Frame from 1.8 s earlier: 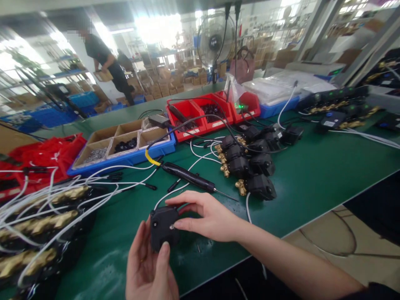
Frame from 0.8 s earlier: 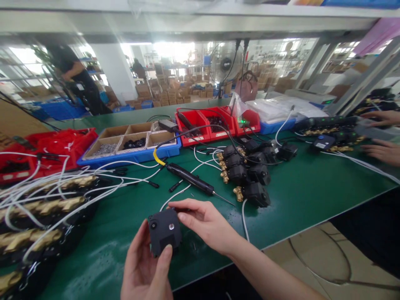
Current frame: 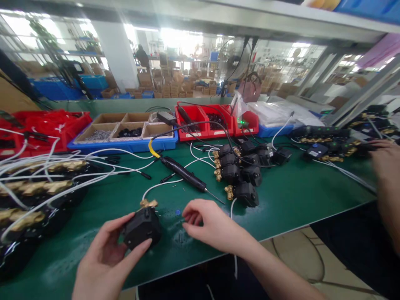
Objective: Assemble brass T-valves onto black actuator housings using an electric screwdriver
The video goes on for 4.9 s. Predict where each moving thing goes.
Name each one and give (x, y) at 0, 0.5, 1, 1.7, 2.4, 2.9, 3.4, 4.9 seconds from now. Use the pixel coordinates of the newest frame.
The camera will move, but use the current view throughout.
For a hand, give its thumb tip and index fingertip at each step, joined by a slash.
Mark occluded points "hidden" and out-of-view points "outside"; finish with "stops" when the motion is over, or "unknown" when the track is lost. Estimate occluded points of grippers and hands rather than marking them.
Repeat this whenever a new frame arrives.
black actuator with brass T-valve and white cable: (143, 227) (168, 218) (181, 237) (193, 232) (188, 234) (190, 237) (191, 238) (193, 243)
left hand: (149, 235)/(134, 216) (166, 227)/(172, 226) (181, 252)/(179, 254) (189, 246)/(186, 221) (191, 248)/(182, 225) (190, 250)/(183, 227) (167, 196)/(167, 192) unknown
right hand: (181, 229)/(178, 222) (198, 238)/(190, 236) (210, 223)/(207, 226) (214, 226)/(205, 229) (206, 237)/(205, 245) (212, 222)/(203, 217) (243, 203)/(237, 194) (194, 221)/(195, 223)

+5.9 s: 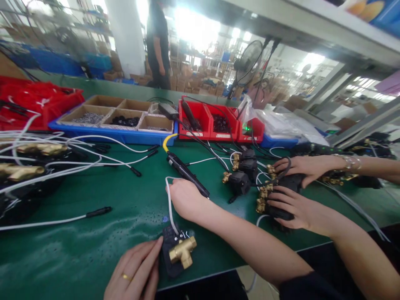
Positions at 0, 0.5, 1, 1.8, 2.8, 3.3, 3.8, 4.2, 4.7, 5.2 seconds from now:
black actuator with brass T-valve and white cable: (177, 253) (177, 246) (182, 239) (191, 229) (189, 224) (200, 220) (211, 226) (225, 234) (209, 226) (211, 227)
black electric screwdriver with yellow cord sleeve: (188, 174) (188, 174) (188, 174) (188, 174) (246, 180) (325, 215) hidden hidden hidden (381, 228)
left hand: (151, 266)/(164, 244) (165, 255)/(165, 215) (191, 239)/(182, 224) (199, 228)/(184, 220) (193, 227)/(183, 209) (207, 223)/(195, 205) (264, 226)/(250, 205) (245, 224)/(234, 208) (216, 223)/(216, 209) (219, 224)/(219, 210)
right hand: (176, 196)/(170, 198) (208, 214)/(205, 214) (207, 259)/(208, 268) (205, 199)/(203, 183) (246, 144)/(225, 161) (318, 171)/(266, 184) unknown

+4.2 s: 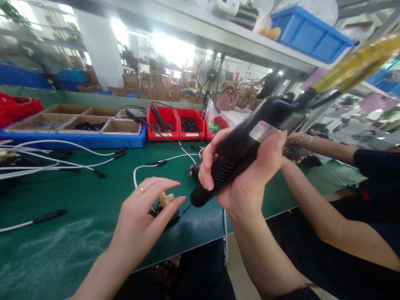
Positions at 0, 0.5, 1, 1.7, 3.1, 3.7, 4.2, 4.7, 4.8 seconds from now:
black electric screwdriver with yellow cord sleeve: (242, 148) (221, 151) (208, 152) (196, 153) (214, 150) (208, 153) stops
left hand: (184, 198)/(181, 189) (171, 207)/(173, 196) (172, 207)/(175, 196) (172, 208)/(176, 200) (171, 204)/(177, 200) stops
right hand: (288, 111)/(215, 148) (265, 129)/(185, 159) (245, 136)/(179, 160) (214, 141)/(172, 171) (243, 131)/(181, 164) (243, 136)/(173, 166) (245, 131)/(171, 170) (240, 132)/(173, 168) (241, 131)/(175, 167)

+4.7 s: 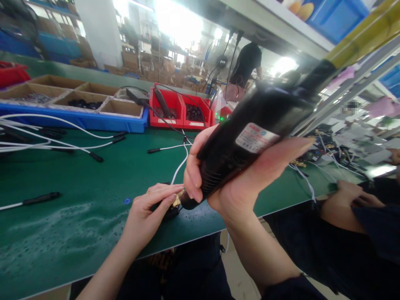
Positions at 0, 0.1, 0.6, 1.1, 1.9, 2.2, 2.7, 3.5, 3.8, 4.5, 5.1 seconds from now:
black actuator with brass T-valve and white cable: (171, 205) (171, 205) (169, 207) (170, 206) (164, 201) (163, 203) (164, 203) (166, 204) (166, 205) (164, 204) (171, 205)
black electric screwdriver with yellow cord sleeve: (244, 140) (243, 140) (221, 138) (321, 128) (280, 136) (246, 138) (222, 143) (195, 151) (196, 156) hidden (279, 142)
left hand: (175, 194)/(184, 189) (175, 194)/(183, 189) (175, 195)/(174, 213) (174, 192)/(184, 197) (156, 206)/(168, 204) (162, 196)/(169, 188) (162, 196)/(170, 186) (160, 195)/(170, 184) (160, 196)/(169, 184) (159, 195)/(172, 186) (169, 183)/(174, 190)

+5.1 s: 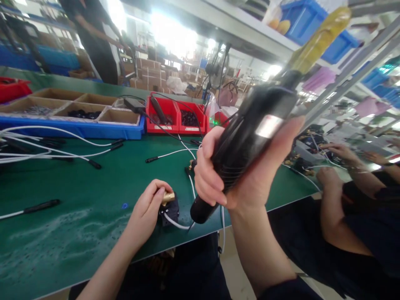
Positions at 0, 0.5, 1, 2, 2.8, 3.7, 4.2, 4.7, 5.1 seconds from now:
black actuator with brass T-valve and white cable: (168, 208) (168, 208) (169, 208) hidden (170, 209) (164, 210) (165, 208) (165, 205) (179, 192)
black electric screwdriver with yellow cord sleeve: (245, 146) (240, 148) (233, 147) (201, 141) hidden (144, 139) (147, 146) (153, 152) (153, 152)
left hand: (166, 186)/(171, 194) (170, 195)/(175, 196) (172, 196)/(175, 198) unknown
right hand: (321, 97)/(207, 157) (298, 118)/(198, 155) (271, 119)/(191, 166) (191, 142)/(175, 169) unknown

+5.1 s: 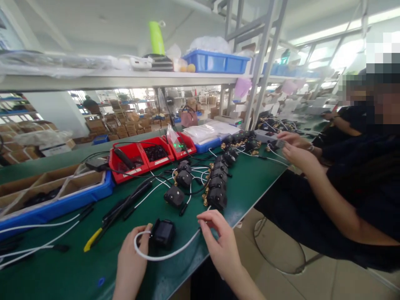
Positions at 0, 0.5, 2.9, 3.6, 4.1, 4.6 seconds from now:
black actuator with brass T-valve and white cable: (162, 235) (164, 231) (176, 215) (187, 204) stops
left hand: (152, 224)/(151, 230) (156, 243)/(157, 219) (175, 218)/(162, 189) (172, 177)/(167, 171) (184, 166)/(182, 162) (190, 165)/(187, 163)
right hand: (201, 221)/(195, 222) (219, 232)/(212, 235) (217, 206)/(230, 188) (235, 193)/(229, 183) (238, 193)/(230, 184) (217, 203)/(225, 185)

